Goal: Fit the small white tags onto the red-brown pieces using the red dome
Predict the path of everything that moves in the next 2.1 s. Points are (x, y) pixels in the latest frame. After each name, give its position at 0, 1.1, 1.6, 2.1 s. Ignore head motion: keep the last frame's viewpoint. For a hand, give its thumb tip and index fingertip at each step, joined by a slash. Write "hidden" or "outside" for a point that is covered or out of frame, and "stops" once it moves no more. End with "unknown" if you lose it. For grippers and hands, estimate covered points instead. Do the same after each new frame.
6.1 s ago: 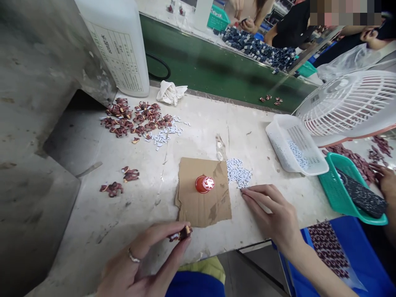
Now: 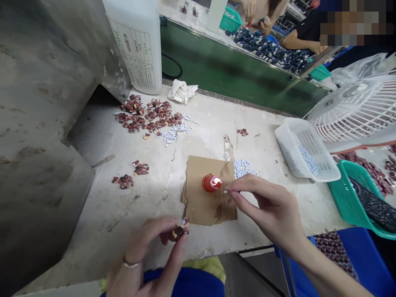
small white tag: (225, 191) (213, 232) hidden hidden
right hand: (232, 193)/(227, 191) (224, 236)/(214, 236) (221, 240)/(206, 235) (223, 246)/(208, 237)

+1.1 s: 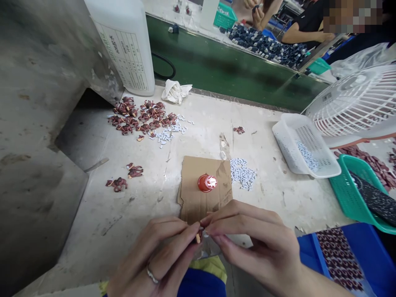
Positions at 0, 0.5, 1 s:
right hand: (216, 238)/(205, 238) (214, 242)/(196, 237) (216, 248)/(199, 239)

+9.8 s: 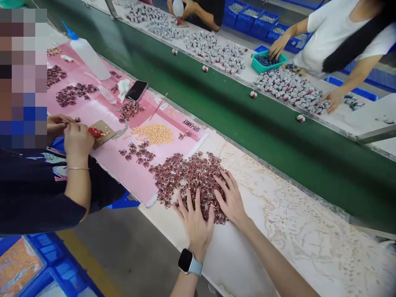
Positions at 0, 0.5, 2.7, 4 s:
handful of red-brown pieces: (207, 196) (215, 207) hidden hidden
handful of red-brown pieces: (173, 175) (173, 175) (173, 175) (190, 166)
left hand: (207, 204)/(199, 188) (216, 207)/(213, 196) outside (191, 174)/(185, 163)
right hand: (216, 190)/(213, 176) (221, 197)/(215, 190) unknown

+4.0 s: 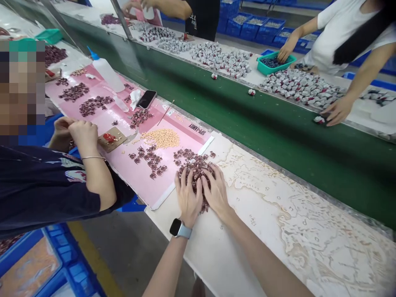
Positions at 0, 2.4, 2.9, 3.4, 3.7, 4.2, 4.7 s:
handful of red-brown pieces: hidden hidden (200, 160) (200, 160) (197, 164) (193, 175) (191, 180)

